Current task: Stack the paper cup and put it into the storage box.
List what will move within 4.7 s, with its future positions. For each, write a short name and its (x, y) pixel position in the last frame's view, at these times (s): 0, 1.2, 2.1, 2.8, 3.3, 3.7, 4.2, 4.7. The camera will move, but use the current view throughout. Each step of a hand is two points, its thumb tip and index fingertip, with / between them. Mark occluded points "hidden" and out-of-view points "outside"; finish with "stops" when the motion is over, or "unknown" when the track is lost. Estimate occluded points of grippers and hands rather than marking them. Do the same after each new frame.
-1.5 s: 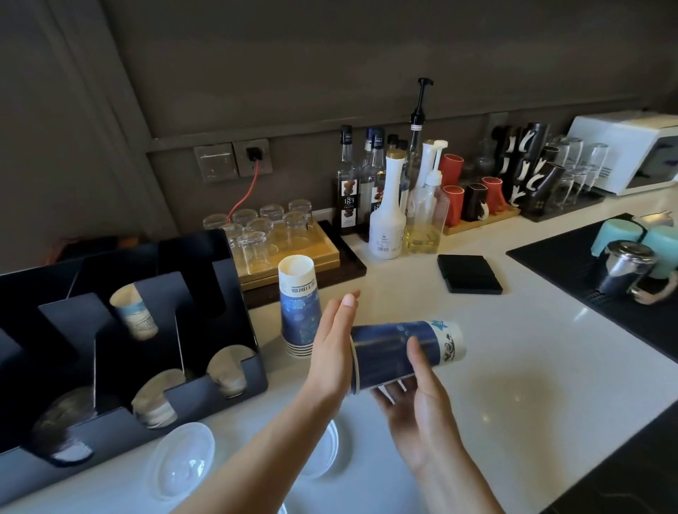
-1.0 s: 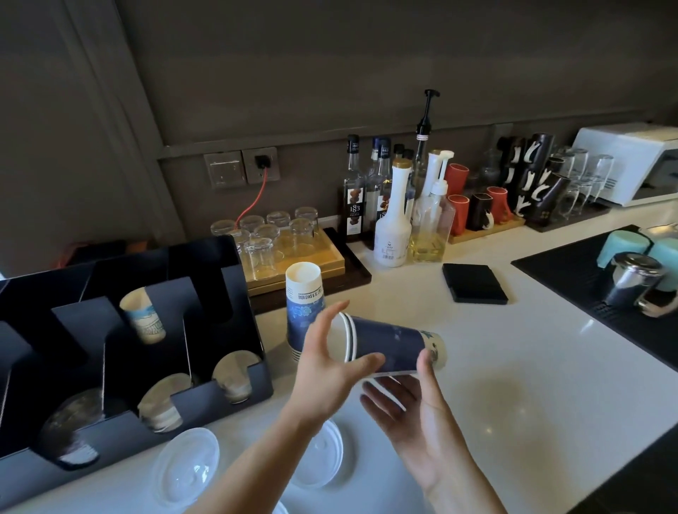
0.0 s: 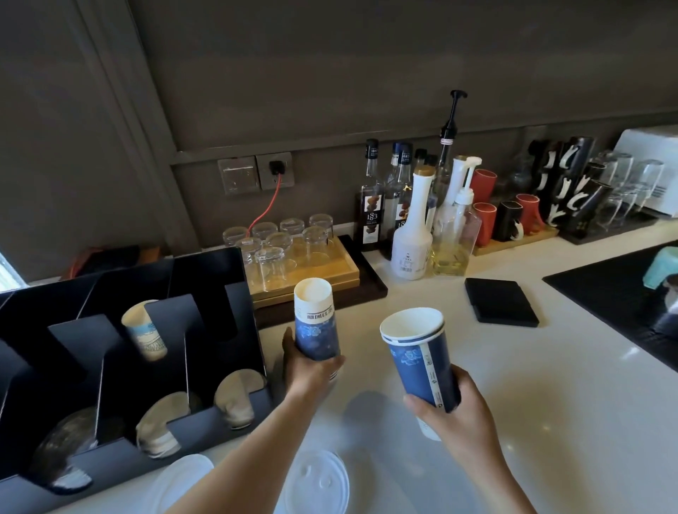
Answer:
short stack of blue paper cups: (424, 368) (433, 377) (373, 364) (330, 354) (355, 293) (259, 255) (160, 226) (173, 172)
tall stack of blue paper cups: (317, 326) (389, 318) (401, 306) (395, 361) (388, 380) (271, 361) (164, 338) (166, 271)
left hand: (347, 360)/(304, 329) (354, 307)/(400, 275) (405, 383)/(381, 323) (348, 389)/(357, 316) (278, 356)/(280, 291) (112, 432)/(99, 387) outside outside
right hand: (406, 404)/(429, 376) (428, 431)/(449, 377) (420, 288)/(432, 239) (376, 405)/(364, 305) (358, 363)/(381, 310) (246, 333)/(267, 281) (131, 308)/(171, 271) (134, 237)/(181, 209)

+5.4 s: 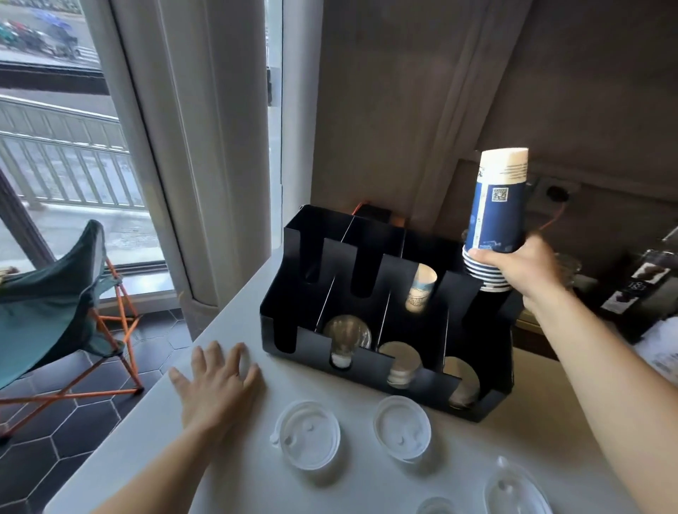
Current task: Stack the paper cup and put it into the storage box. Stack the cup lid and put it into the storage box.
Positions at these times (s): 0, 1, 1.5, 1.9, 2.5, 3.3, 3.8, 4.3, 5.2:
short stack of blue paper cups: (498, 210) (474, 287) (481, 291) stops
translucent plastic cup lid: (402, 428) (402, 428) (402, 428) (402, 428) (402, 428) (404, 414) (459, 429) (454, 422) (446, 407)
translucent plastic cup lid: (517, 495) (517, 495) (517, 495) (517, 495) outside (508, 490) (487, 451) (468, 429) (459, 412)
left hand: (252, 365)/(243, 353) (251, 365)/(243, 357) (252, 364)/(244, 354) (250, 371)/(240, 350) (330, 467)/(309, 385) (395, 439)/(400, 443) (448, 451)/(454, 443) (471, 456)/(465, 426) (439, 423)/(455, 397)
right hand: (465, 254)/(495, 240) (479, 283)/(495, 269) (478, 269)/(480, 257) (505, 273)/(500, 263) (507, 484)/(506, 465) outside/(531, 456) (460, 472)/(493, 390) (468, 415)/(463, 381) (443, 452)/(454, 370)

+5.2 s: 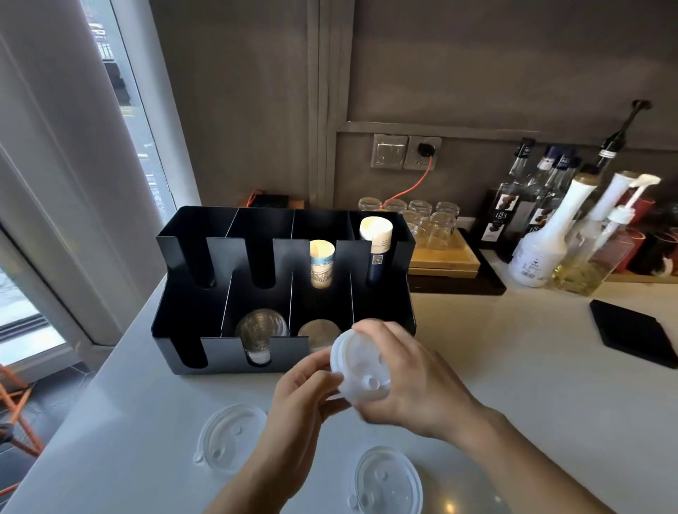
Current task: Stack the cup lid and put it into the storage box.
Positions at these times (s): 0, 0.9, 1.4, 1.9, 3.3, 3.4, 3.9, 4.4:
translucent plastic cup lid: (354, 367) (370, 306) (371, 314) hidden hidden hidden hidden hidden
translucent plastic cup lid: (362, 367) (372, 302) (373, 310) (370, 337) stops
translucent plastic cup lid: (233, 439) (233, 439) (233, 439) (233, 439) (305, 443) (311, 442) (322, 432) (321, 403)
translucent plastic cup lid: (387, 484) (387, 484) (387, 484) (387, 484) (364, 405) (357, 404) (331, 427) (328, 401)
left hand: (345, 384)/(359, 354) (178, 415)/(177, 406) (180, 414)/(177, 405) (177, 424)/(176, 410) (330, 489)/(301, 393) (336, 488)/(305, 390) (312, 483)/(322, 388) (318, 420)/(320, 370)
right hand: (356, 408)/(352, 330) (376, 330)/(368, 277) (376, 339)/(368, 281) (398, 363)/(392, 328) (339, 458)/(368, 356) (334, 456)/(357, 358) (316, 493)/(326, 369) (318, 455)/(350, 359)

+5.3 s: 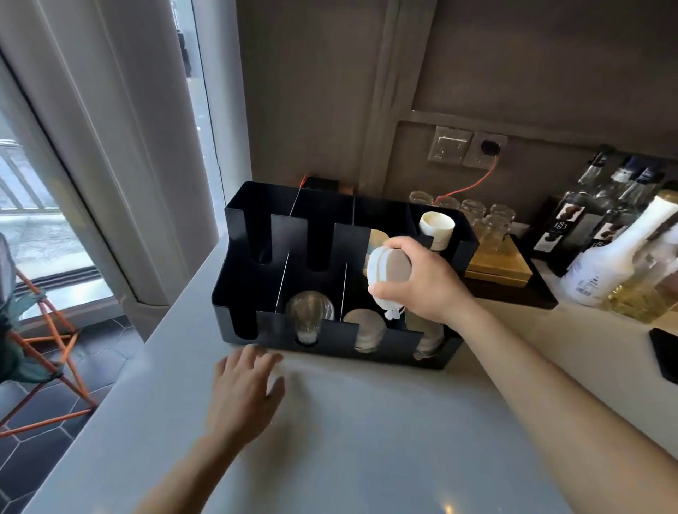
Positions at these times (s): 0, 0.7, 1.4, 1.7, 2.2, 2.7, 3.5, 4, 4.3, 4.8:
translucent plastic cup lid: (390, 277) (364, 305) (364, 318) stops
left hand: (282, 381)/(281, 363) (267, 386)/(256, 368) (257, 372)/(255, 359) (254, 371)/(253, 359) stops
right hand: (371, 285)/(383, 248) (346, 312)/(364, 281) (384, 287)/(377, 283) (371, 314)/(371, 309) (377, 320)/(379, 319) (370, 327)/(366, 325) (366, 327)/(367, 325) (370, 323)/(369, 324) (371, 322)/(368, 324) (382, 301)/(381, 301)

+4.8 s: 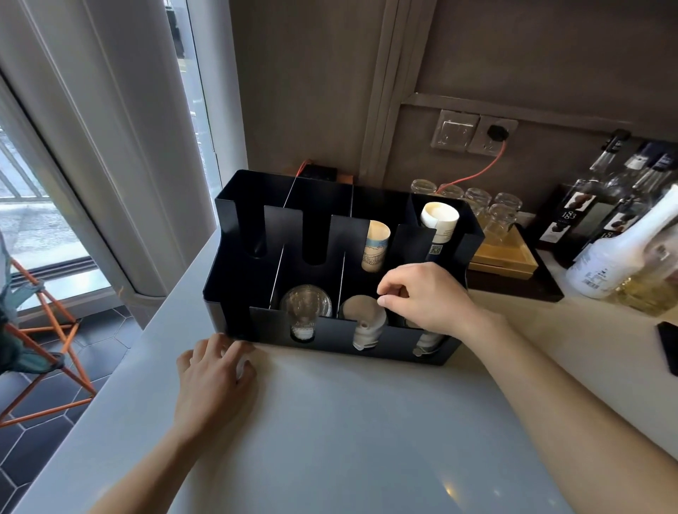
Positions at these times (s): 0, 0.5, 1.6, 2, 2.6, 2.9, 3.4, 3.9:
translucent plastic cup lid: (427, 337) (427, 337) (427, 319) (427, 320) stops
right hand: (381, 297)/(379, 296) (439, 305)/(432, 302) (426, 328)/(420, 306) (426, 329)/(418, 310) (424, 337)/(418, 308) (426, 336)/(418, 309) (422, 339)/(418, 310) (421, 344)/(424, 320)

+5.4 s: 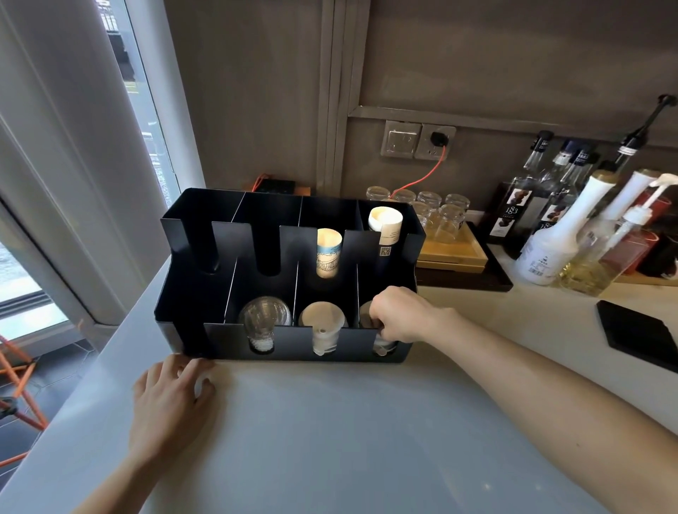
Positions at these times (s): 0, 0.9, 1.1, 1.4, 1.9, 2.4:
right hand: (385, 330)/(387, 331) (385, 332)/(383, 324) (386, 331)/(382, 327) (383, 331)/(381, 326) (383, 329)/(381, 326) (383, 315)/(373, 302)

